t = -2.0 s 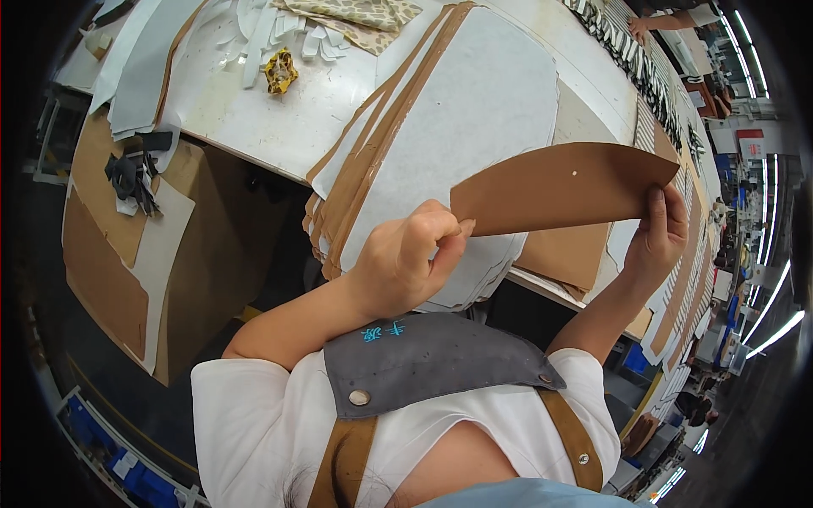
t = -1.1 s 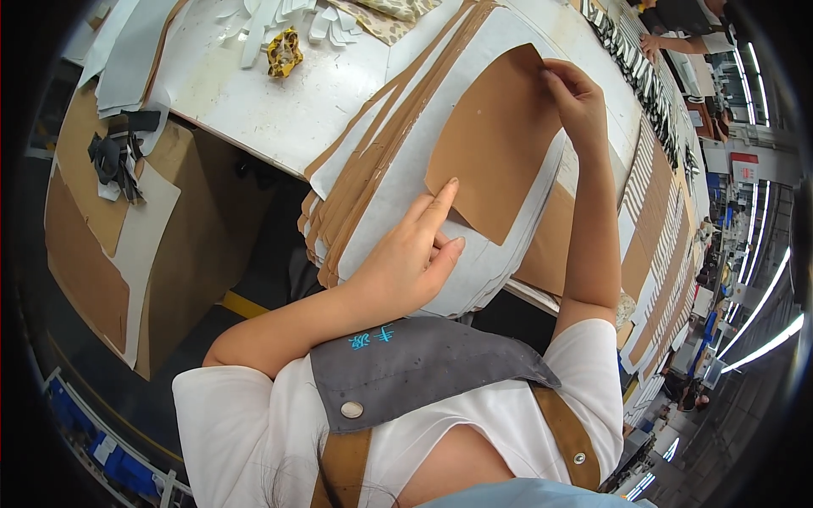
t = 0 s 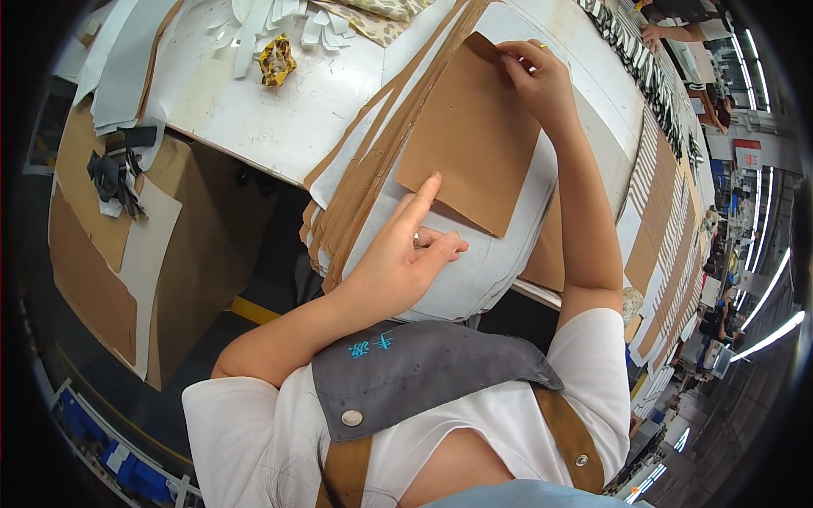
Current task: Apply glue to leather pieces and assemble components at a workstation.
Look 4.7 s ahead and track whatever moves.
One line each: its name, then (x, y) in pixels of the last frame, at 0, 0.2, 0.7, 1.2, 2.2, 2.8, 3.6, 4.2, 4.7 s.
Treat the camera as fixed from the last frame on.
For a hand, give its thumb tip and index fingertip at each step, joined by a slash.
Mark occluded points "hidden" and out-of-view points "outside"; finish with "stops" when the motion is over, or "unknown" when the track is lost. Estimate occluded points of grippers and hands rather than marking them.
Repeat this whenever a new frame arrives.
left hand: (452, 237)/(433, 181) (451, 235)/(432, 180) (451, 233)/(435, 182) (449, 233)/(434, 181) (451, 231)/(436, 181) (451, 232)/(438, 182) (466, 248)/(472, 201) (455, 243)/(463, 196) (453, 244)/(459, 197)
right hand: (508, 58)/(499, 51) (508, 57)/(500, 51) (505, 61)/(497, 54) (501, 63)/(498, 44) (519, 61)/(515, 44) (454, 147)/(444, 131) (457, 145)/(448, 129) (469, 137)/(467, 99) (455, 138)/(455, 92)

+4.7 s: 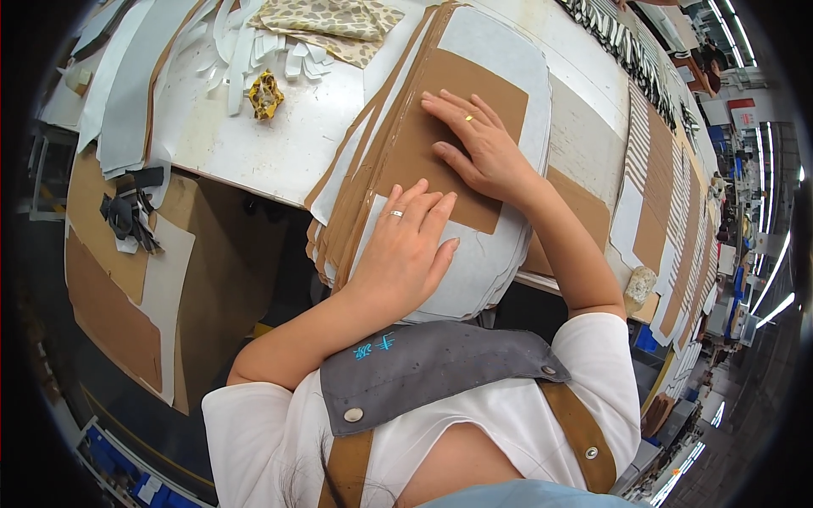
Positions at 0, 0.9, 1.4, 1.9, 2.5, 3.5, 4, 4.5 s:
left hand: (449, 244)/(449, 199) (449, 244)/(452, 199) (446, 238)/(447, 190) (441, 186)/(440, 140) (438, 229)/(432, 198) (459, 266)/(472, 221) (463, 262)/(472, 217) (356, 181)/(370, 161)
right hand: (440, 144)/(432, 101) (469, 88)/(464, 60) (453, 128)/(438, 110) (456, 123)/(446, 91) (468, 87)/(465, 60) (447, 94)/(457, 54) (487, 92)/(494, 59) (654, 259)/(662, 274)

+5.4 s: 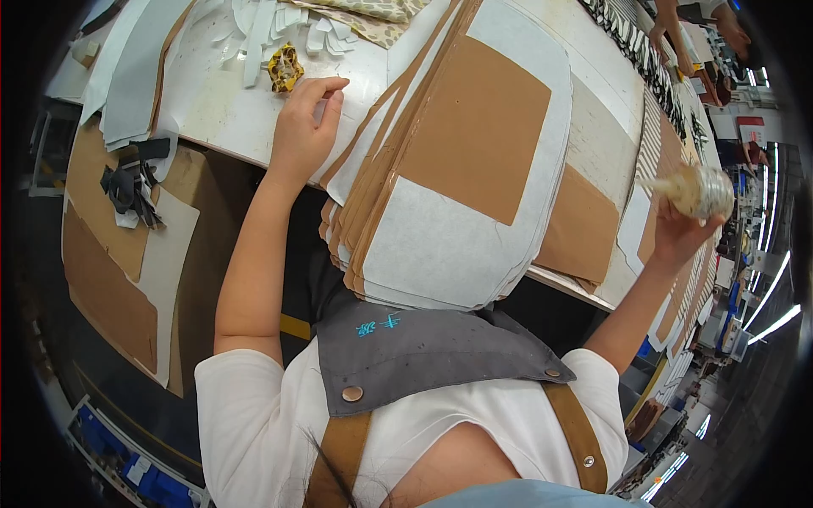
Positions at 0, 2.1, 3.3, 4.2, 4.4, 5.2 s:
glue squeeze bottle: (695, 192) (520, 106) (514, 120) (521, 66) (524, 52) (527, 20)
left hand: (337, 96)/(343, 85) (331, 102)/(336, 92) (332, 104)/(336, 94) (326, 107)/(332, 96) stops
right hand: (719, 219)/(698, 174) (512, 134)/(558, 85) (488, 164)/(550, 90) (494, 97)/(556, 48) (499, 77)/(559, 35) (513, 40)/(561, 15)

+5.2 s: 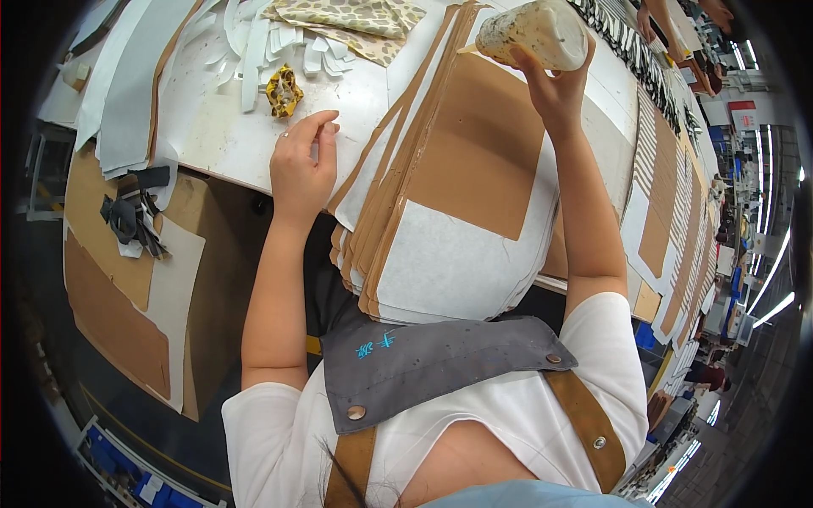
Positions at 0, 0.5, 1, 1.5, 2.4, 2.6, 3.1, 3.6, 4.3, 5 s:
glue squeeze bottle: (531, 36) (564, 32) (546, 24) (540, 31) (533, 55) (529, 58) (517, 85) (503, 131) (552, 50) outside
right hand: (513, 51)/(559, 23) (579, 26)/(569, 24) (558, 6)/(547, 9) (552, 12)/(544, 12) (540, 41)/(533, 42) (537, 44)/(530, 45) (528, 73)/(518, 71) (506, 143)/(520, 104) (552, 50)/(579, 34) outside

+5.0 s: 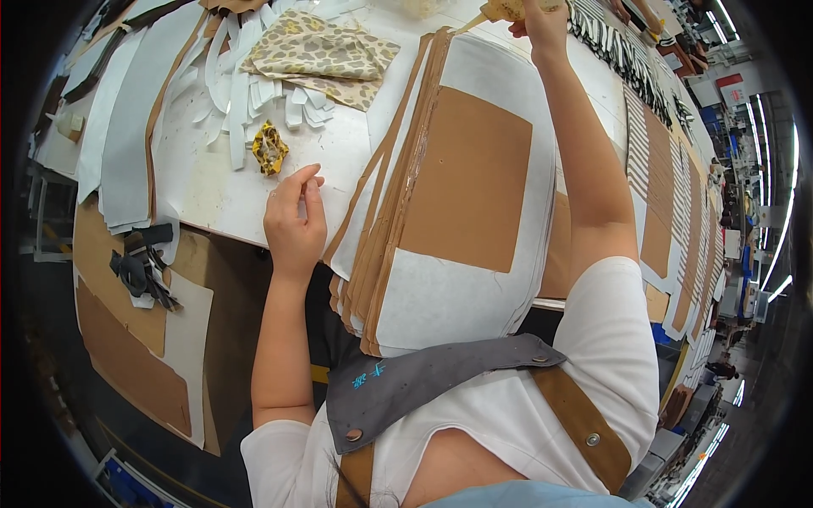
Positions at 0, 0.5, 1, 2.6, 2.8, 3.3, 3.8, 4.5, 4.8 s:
glue squeeze bottle: (518, 6) (513, 9) (512, 14) (486, 184) (480, 191) (460, 231) (446, 283) (468, 273) (456, 297)
left hand: (311, 184)/(315, 169) (311, 185)/(315, 169) (311, 185)/(315, 169) (318, 174)/(320, 155) (318, 173)/(319, 156) (319, 171)/(321, 153) (320, 169)/(322, 151) stops
right hand: outside outside outside (514, 156)/(500, 142) (499, 167)/(503, 132) (491, 204)/(489, 174) (477, 269)/(485, 210) (510, 259)/(506, 203) (468, 294)/(503, 224)

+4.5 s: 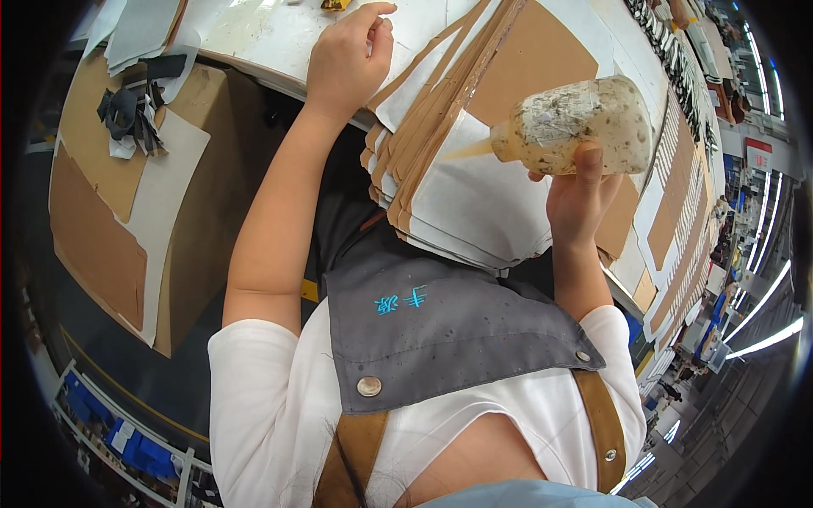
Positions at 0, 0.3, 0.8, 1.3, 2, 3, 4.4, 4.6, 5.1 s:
brown rectangular leather piece: (531, 74) (531, 74) (531, 74) (531, 74) (531, 74) (627, 115) (687, 234) (684, 225) (688, 243)
large white-backed leather panel: (498, 160) (498, 160) (498, 160) (498, 160) (477, 152) (567, 162) (696, 218) (696, 211) (695, 221)
glue squeeze bottle: (572, 128) (546, 153) (674, 226) (660, 244) (643, 265) stops
left hand: (388, 25)/(393, 10) (389, 21)/(396, 6) (301, 40)/(314, 19) (425, 262)/(435, 250) (400, 250)/(409, 224) (405, 145)/(407, 152) (720, 206)/(729, 192) (721, 196)/(731, 183) (710, 192)/(717, 180)
right hand: (590, 148)/(581, 107) (537, 174)/(577, 122) (686, 213)/(686, 216) (651, 203)/(668, 198) (588, 38)/(586, 36) (699, 95)/(706, 99) (661, 268)/(668, 264) (660, 264)/(668, 257) (658, 288)/(667, 285)

